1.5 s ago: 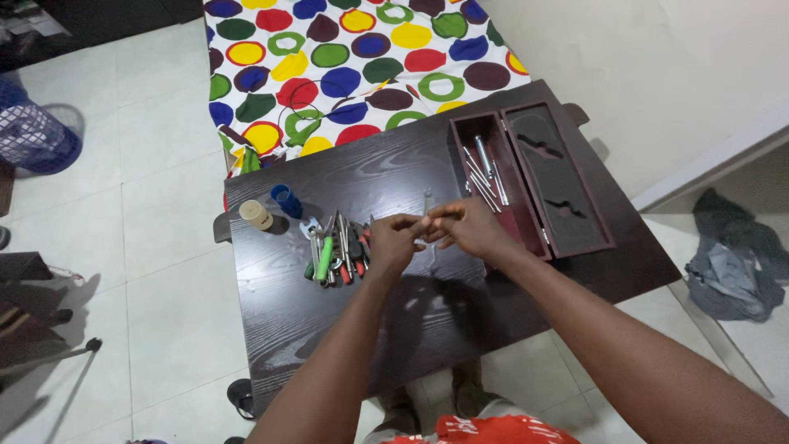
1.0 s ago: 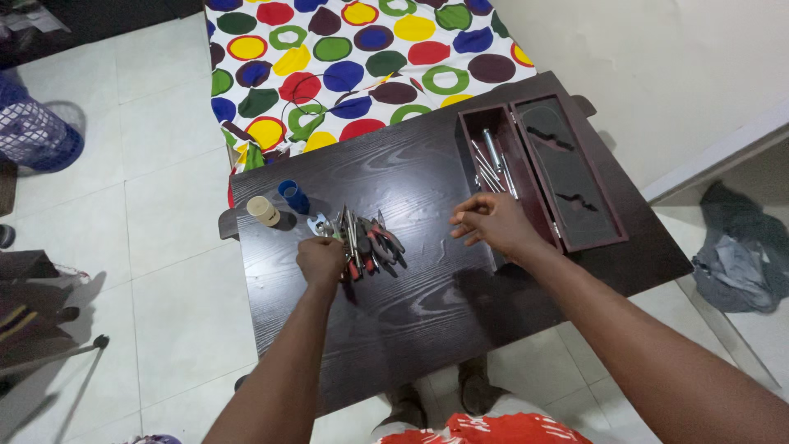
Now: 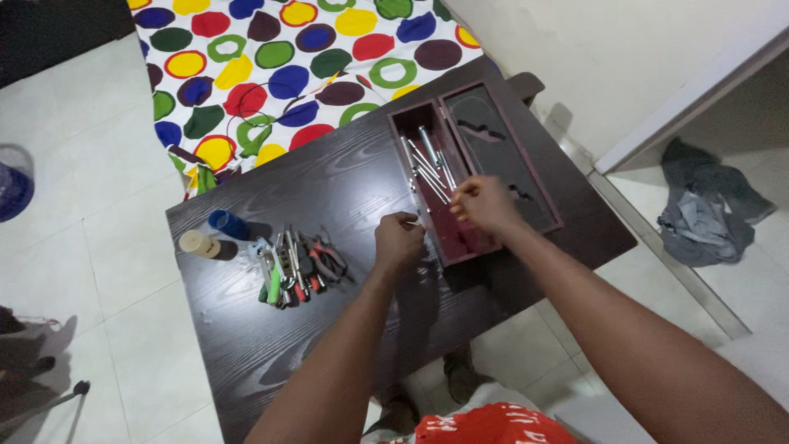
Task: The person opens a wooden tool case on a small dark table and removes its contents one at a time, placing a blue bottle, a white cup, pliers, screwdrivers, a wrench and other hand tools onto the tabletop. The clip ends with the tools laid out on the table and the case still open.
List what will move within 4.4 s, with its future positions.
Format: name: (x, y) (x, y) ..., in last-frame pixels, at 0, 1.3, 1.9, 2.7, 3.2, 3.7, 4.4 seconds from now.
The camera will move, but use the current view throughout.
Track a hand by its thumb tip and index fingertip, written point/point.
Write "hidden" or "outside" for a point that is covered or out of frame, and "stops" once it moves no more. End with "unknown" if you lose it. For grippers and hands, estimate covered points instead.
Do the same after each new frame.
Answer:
thin metal rod: hidden (421, 225) (360, 220) (280, 252) (271, 257) stops
left hand: (423, 223)/(414, 217) (423, 225)/(410, 228) (375, 210)/(380, 215) (279, 257)/(280, 254) (344, 217)/(348, 217) (421, 220)/(415, 220) (425, 223)/(415, 226)
right hand: (460, 196)/(455, 198) (427, 213)/(426, 215) (388, 223)/(387, 220) (396, 216)/(397, 218) (415, 198)/(415, 201) (446, 193)/(446, 192) (435, 206)/(440, 204)

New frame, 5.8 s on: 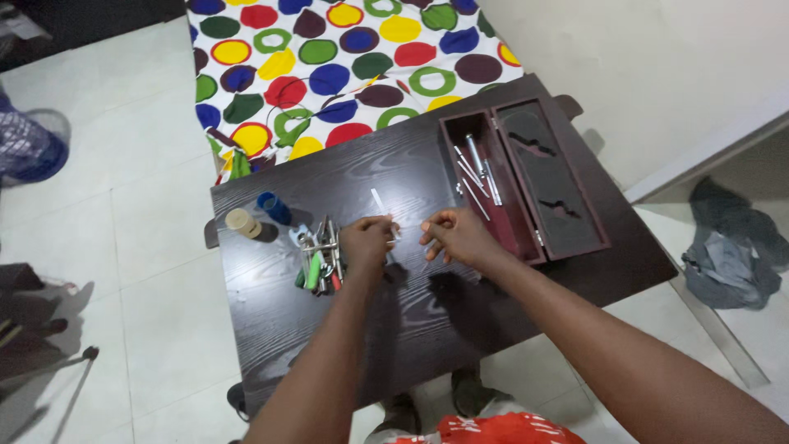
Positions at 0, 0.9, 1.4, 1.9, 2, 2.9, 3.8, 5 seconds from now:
long silver metal rod: (381, 207) (331, 244) (319, 259) (319, 259) (319, 259) (319, 259) hidden hidden
long silver metal rod: (476, 200) (476, 200) (476, 200) (476, 200) (476, 200) (463, 186) (351, 221) hidden
left hand: (390, 216)/(390, 220) (318, 249)/(314, 251) (397, 218)/(397, 218) (469, 216)/(461, 233) (473, 222)/(462, 238) (440, 222)/(442, 231) (363, 232)/(365, 233) (346, 230)/(343, 230)
right hand: (424, 224)/(424, 229) (446, 213)/(446, 217) (482, 203)/(479, 206) (491, 199)/(491, 198) (493, 199)/(491, 197) (475, 219)/(479, 213) (418, 235)/(419, 238) (457, 219)/(456, 222)

